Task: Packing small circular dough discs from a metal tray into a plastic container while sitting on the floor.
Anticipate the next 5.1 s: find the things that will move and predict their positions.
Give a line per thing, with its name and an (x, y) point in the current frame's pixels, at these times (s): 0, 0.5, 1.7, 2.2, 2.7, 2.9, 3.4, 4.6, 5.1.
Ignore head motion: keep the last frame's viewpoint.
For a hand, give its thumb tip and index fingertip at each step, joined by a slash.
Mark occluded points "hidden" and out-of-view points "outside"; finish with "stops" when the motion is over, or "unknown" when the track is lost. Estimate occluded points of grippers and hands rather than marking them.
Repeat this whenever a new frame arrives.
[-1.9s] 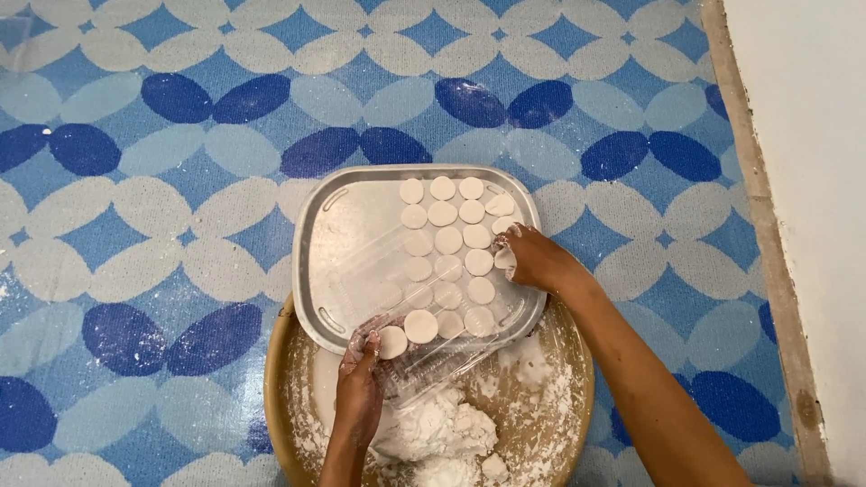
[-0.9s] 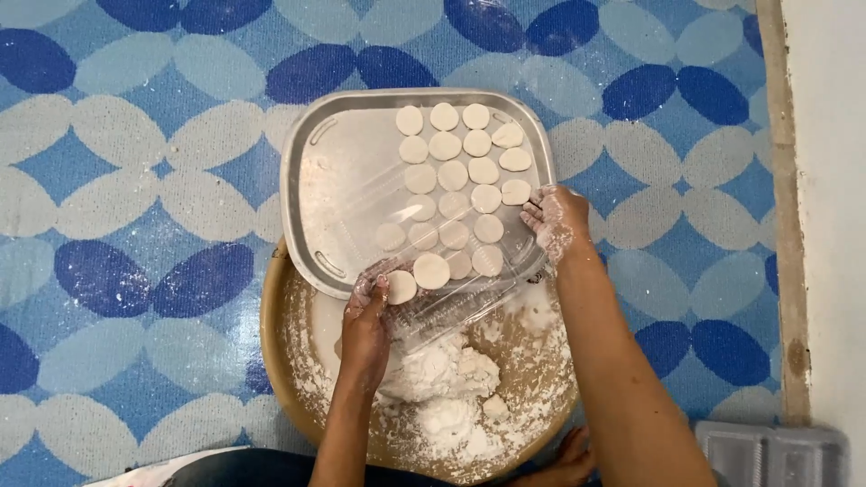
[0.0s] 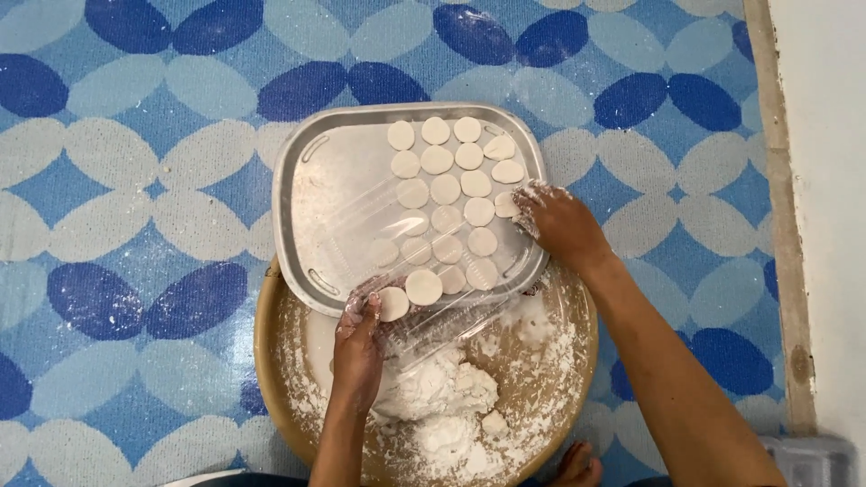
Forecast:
round white dough disc: (507, 204) (505, 204) (506, 207) (507, 213) (516, 221) (519, 212) (449, 278) (443, 280) (449, 269)
right hand: (516, 223)/(516, 195) (509, 226)/(504, 198) (508, 237)/(503, 192) (516, 248)/(506, 186) (514, 238)/(506, 211) (518, 201)/(510, 197) (488, 289)/(460, 270) (429, 327)/(421, 239) (450, 331)/(423, 265)

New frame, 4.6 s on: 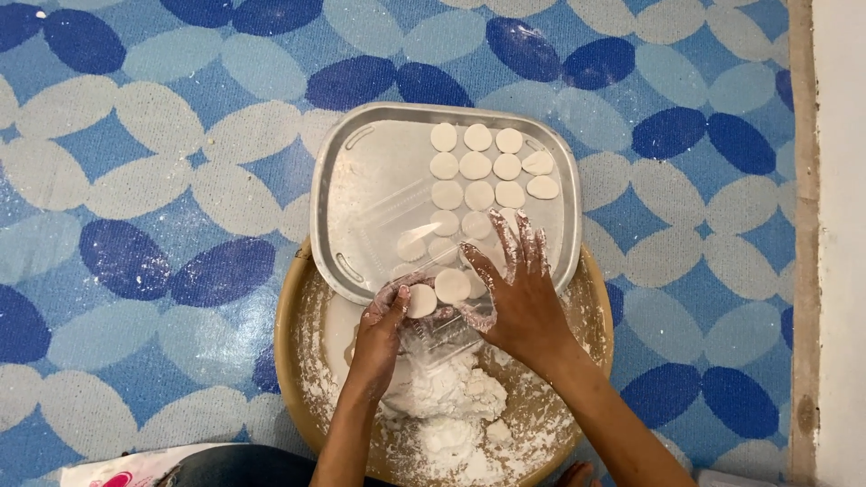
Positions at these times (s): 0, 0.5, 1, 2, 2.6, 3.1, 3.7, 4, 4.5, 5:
round white dough disc: (476, 280) (480, 271) (484, 263) stops
round white dough disc: (543, 188) (543, 188) (543, 188) (541, 184) (539, 184) (538, 188) (546, 186) (544, 185) (542, 183) (490, 275)
left hand: (401, 294)/(410, 280) (399, 299)/(410, 285) (401, 291)/(392, 280) (400, 288)/(402, 278) (399, 288)/(407, 276) (398, 289)/(395, 276) (400, 289)/(399, 277) (400, 289)/(394, 280) (399, 283)/(392, 280) (402, 284)/(409, 277)
right hand: (456, 325)/(460, 238) (474, 332)/(455, 264) (543, 255)/(548, 199) (542, 195)/(557, 176) (577, 198)/(533, 166) (564, 191)/(549, 189) (556, 207)/(548, 174) (557, 208)/(574, 156) (533, 184)/(546, 144) (509, 278)/(483, 262)

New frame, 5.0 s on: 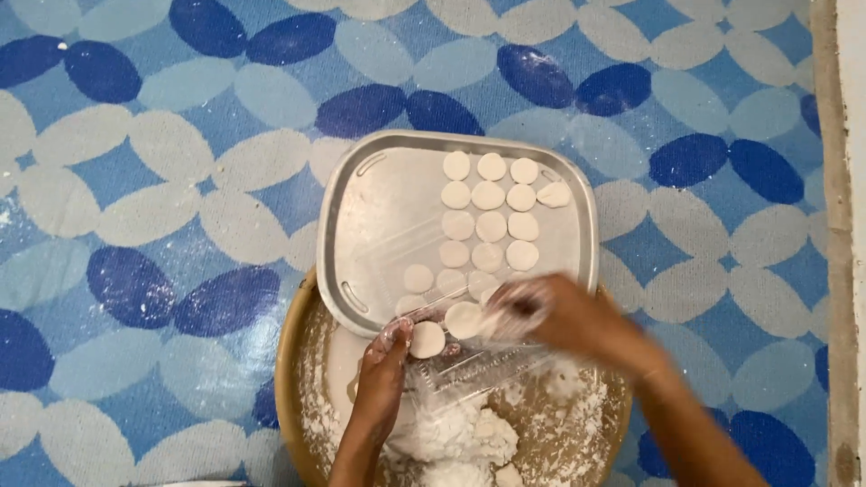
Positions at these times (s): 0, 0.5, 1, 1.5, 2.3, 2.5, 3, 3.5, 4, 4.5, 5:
round white dough disc: (498, 319) (438, 378) (437, 375) stops
right hand: (518, 325)/(491, 305) (484, 378)/(449, 368) (531, 298)/(516, 282) (543, 205)/(538, 173) (552, 223)/(539, 175) (554, 225)/(538, 179) (567, 218)/(545, 187) (588, 208)/(587, 203) (559, 211)/(554, 174) (563, 214)/(547, 185) (554, 215)/(548, 177)

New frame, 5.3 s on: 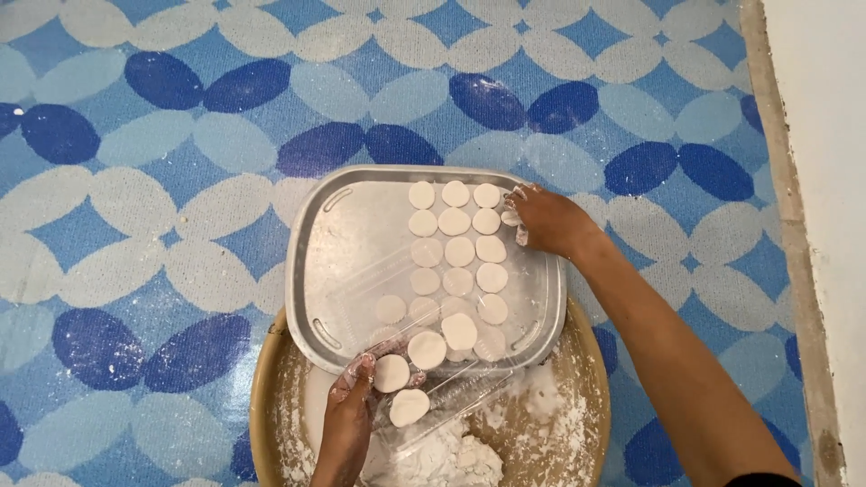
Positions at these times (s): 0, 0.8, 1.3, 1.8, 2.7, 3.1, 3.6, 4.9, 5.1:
clear plastic clamshell container: (436, 361) (433, 365) (427, 406) outside outside (392, 470) (401, 455) (431, 433) (429, 436)
round white dough disc: (459, 331) (456, 328) (449, 373) (441, 477) (469, 476) (428, 435) (434, 420) (464, 396) (462, 397)
round white dough disc: (409, 407) (413, 408) (398, 451) outside outside outside outside (400, 473) (398, 475)
misshapen white dough disc: (510, 216) (532, 396) (502, 432) stops
round white dough disc: (490, 344) (490, 344) (490, 344) (490, 344) (490, 344) (487, 351) (488, 347) (442, 470) (438, 464)
left hand: (366, 361)/(378, 350) (365, 363)/(382, 351) (360, 407)/(372, 387) outside/(304, 453) outside/(322, 430) outside/(300, 421) (315, 468)/(315, 411) (353, 416)/(368, 403) (352, 415)/(368, 405)
right hand: (523, 236)/(509, 207) (528, 409)/(518, 383) (523, 408)/(526, 389) outside (522, 402)/(523, 366) (499, 396)/(510, 359) (487, 374)/(504, 344) outside/(440, 480) outside/(447, 475)

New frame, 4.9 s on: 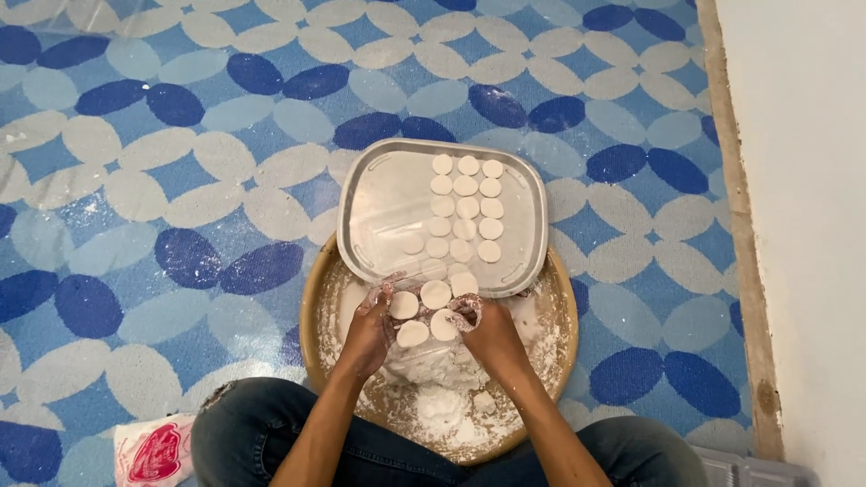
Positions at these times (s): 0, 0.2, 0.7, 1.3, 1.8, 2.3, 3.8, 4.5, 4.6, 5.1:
clear plastic clamshell container: (437, 308) (436, 310) (434, 313) (432, 311) (428, 301) (427, 303) (687, 357) (694, 332) (712, 337) (770, 361)
round white dough disc: (463, 284) (461, 284) (461, 295) (459, 293) (451, 280) (452, 277) (701, 384) (705, 358) (726, 363) (783, 388)
round white dough disc: (413, 334) (411, 335) (408, 338) (405, 336) (404, 329) (403, 332) (673, 331) (678, 304) (693, 310) (748, 332)
round white dough disc: (444, 325) (441, 324) (439, 330) (437, 328) (435, 316) (435, 318) (673, 356) (678, 329) (696, 335) (754, 359)
round white dough disc: (489, 250) (489, 250) (489, 250) (488, 250) (505, 239) (462, 308) (679, 382) (685, 354) (705, 361) (760, 384)
left hand: (384, 288)/(394, 285) (383, 287)/(394, 285) (388, 288)/(394, 275) (387, 287)/(394, 282) (381, 288)/(389, 286) (367, 292)/(378, 280) (677, 353)/(655, 318) (685, 348)/(662, 317) (696, 356)/(684, 334) (751, 388)/(729, 358)
right hand: (449, 316)/(442, 313) (452, 318)/(448, 313) (494, 270)/(505, 244) (482, 265)/(502, 239) (518, 244)/(526, 222) (475, 312)/(482, 303) (722, 384)/(716, 385) (758, 386)/(758, 386) (782, 392)/(784, 389) (830, 411)/(838, 423)

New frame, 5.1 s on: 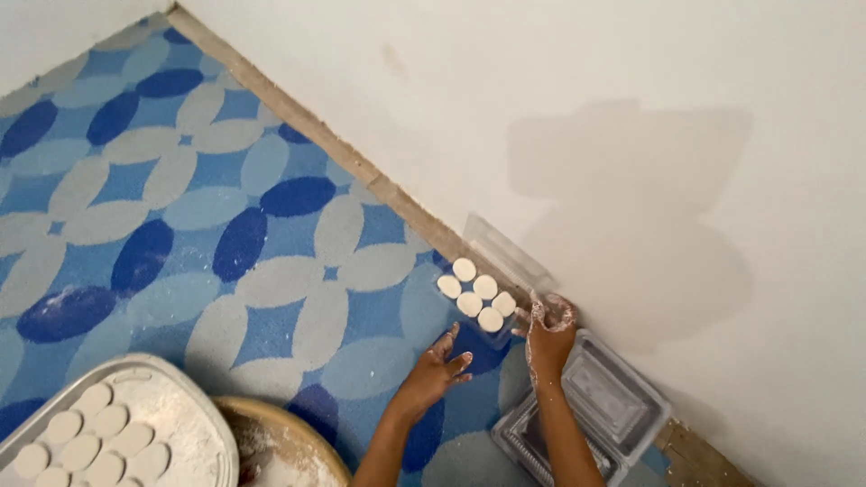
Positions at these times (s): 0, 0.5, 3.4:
clear plastic clamshell container: (590, 411) (590, 411) (627, 375)
left hand: (474, 352)/(455, 324) outside outside
right hand: (533, 299)/(547, 297) (363, 398)/(362, 377) (694, 477)/(697, 469)

